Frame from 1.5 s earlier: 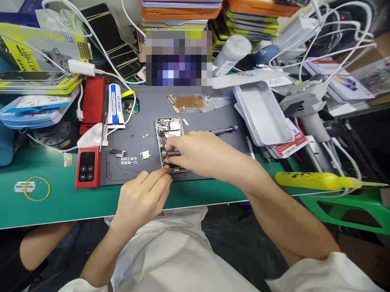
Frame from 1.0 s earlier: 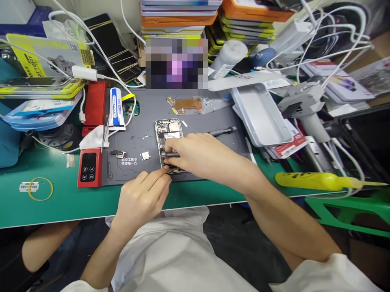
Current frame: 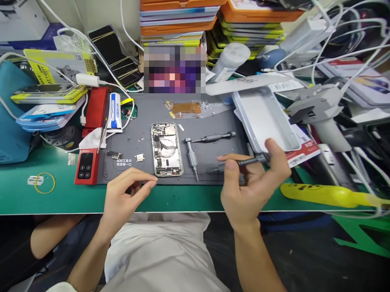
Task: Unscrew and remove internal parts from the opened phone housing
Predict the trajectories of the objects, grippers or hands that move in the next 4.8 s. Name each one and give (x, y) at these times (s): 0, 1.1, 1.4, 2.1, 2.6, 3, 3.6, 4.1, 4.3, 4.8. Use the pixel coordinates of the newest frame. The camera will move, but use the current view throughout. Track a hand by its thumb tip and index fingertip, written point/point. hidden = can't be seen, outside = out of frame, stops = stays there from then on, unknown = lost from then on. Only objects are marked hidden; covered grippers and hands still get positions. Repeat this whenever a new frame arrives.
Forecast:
dark gray precision screwdriver: (243, 162) (198, 169) (198, 169) (211, 158) (202, 157) (195, 156) stops
silver ribbed precision screwdriver: (193, 159) (193, 159) (193, 159) (193, 159) (187, 151) (208, 156) (158, 171) (167, 168) stops
left hand: (153, 182)/(156, 184) (165, 181)/(166, 179) (165, 181)/(166, 180) (150, 177)/(157, 178) (139, 177)/(140, 178) (136, 175)/(139, 170) (125, 175)/(130, 172) (133, 178)/(137, 173) (137, 176)/(141, 171) (136, 176)/(141, 176)
right hand: (225, 163)/(261, 141) (193, 172)/(212, 149) (192, 173)/(211, 150) (207, 155)/(197, 138) (188, 152)/(188, 153) (200, 158)/(206, 156) (162, 177)/(167, 165) (178, 166)/(181, 152) (178, 166)/(181, 152) (178, 163)/(177, 149)

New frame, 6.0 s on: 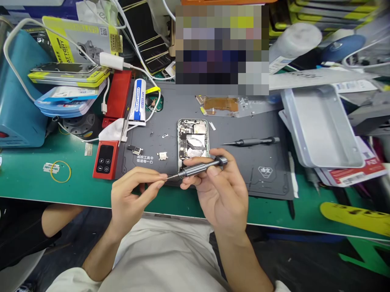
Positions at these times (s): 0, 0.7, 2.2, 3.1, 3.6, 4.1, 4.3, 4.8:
silver ribbed precision screwdriver: (199, 169) (265, 175) (231, 178) (228, 176) (233, 177) (227, 176) (223, 179) (222, 179)
left hand: (160, 180)/(166, 179) (154, 178)/(163, 182) (174, 182)/(184, 175) (175, 185)/(183, 181) (174, 186)/(184, 182) (173, 184)/(183, 183) (170, 182)/(180, 182) (173, 185)/(184, 181)
right hand: (210, 167)/(210, 155) (264, 177)/(325, 161) (237, 183)/(287, 159) (236, 179)/(263, 152) (242, 181)/(275, 156) (233, 180)/(263, 156) (227, 182)/(258, 163) (226, 184)/(253, 162)

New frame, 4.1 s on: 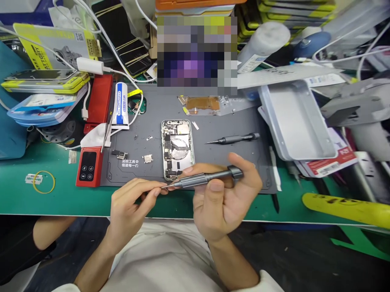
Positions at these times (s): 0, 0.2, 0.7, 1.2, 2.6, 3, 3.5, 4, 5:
silver ribbed precision screwdriver: (204, 178) (201, 181) (199, 182) hidden (189, 174) (193, 174) (197, 176) (203, 185) hidden
left hand: (157, 189)/(167, 187) (155, 187)/(163, 186) (157, 189)/(167, 185) (148, 187)/(155, 188) (162, 188)/(166, 184) (165, 184)/(168, 176) (166, 184)/(167, 176) (167, 188)/(168, 179) (170, 189)/(170, 191)
right hand: (210, 182)/(231, 158) (205, 185)/(227, 165) (203, 186)/(223, 165) unknown

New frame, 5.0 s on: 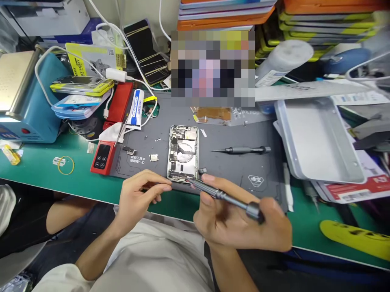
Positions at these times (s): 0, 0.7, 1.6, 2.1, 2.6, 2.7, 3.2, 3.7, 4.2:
silver ribbed precision screwdriver: hidden (193, 179) (193, 174) (192, 173) (175, 168) (172, 167) (163, 159) (163, 160) (160, 162)
left hand: (170, 184)/(169, 187) (166, 188)/(173, 183) (164, 188)/(174, 184) (169, 197)/(174, 186) (138, 179)/(140, 191) (140, 181)/(142, 191) (145, 187)/(145, 195) (148, 187)/(147, 195) (145, 184)/(146, 184)

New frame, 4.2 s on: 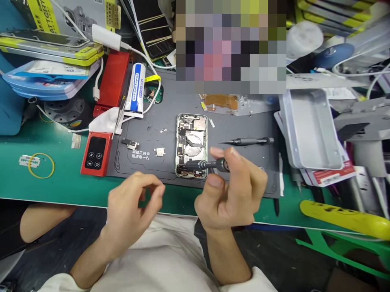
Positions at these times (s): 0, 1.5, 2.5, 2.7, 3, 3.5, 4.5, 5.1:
dark gray precision screwdriver: (217, 164) (217, 164) (284, 173) (254, 167) (274, 177) (262, 181) (251, 178) (250, 176)
silver ribbed precision screwdriver: (206, 165) (261, 154) (224, 153) stops
left hand: (155, 185)/(156, 186) (160, 173)/(158, 180) (178, 185)/(181, 192) (166, 176)/(163, 194) (162, 174)/(159, 193) (179, 182)/(186, 179) (177, 181)/(189, 182) (177, 184)/(189, 181)
right hand: (211, 175)/(231, 154) (239, 160)/(261, 138) (246, 171)/(251, 166) (230, 172)/(249, 159) (251, 180)/(327, 152) (232, 185)/(297, 156) (227, 181)/(284, 155) (227, 181)/(283, 153)

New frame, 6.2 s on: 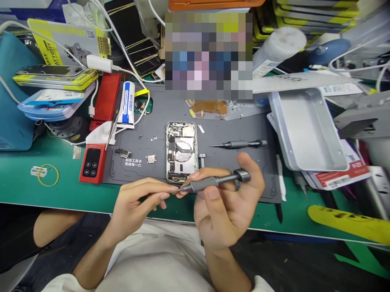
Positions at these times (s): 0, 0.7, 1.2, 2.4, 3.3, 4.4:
left hand: (166, 192)/(177, 192) (168, 195)/(180, 193) (169, 195)/(181, 192) (169, 196)/(181, 192) (170, 195)/(179, 192) (172, 199)/(178, 191)

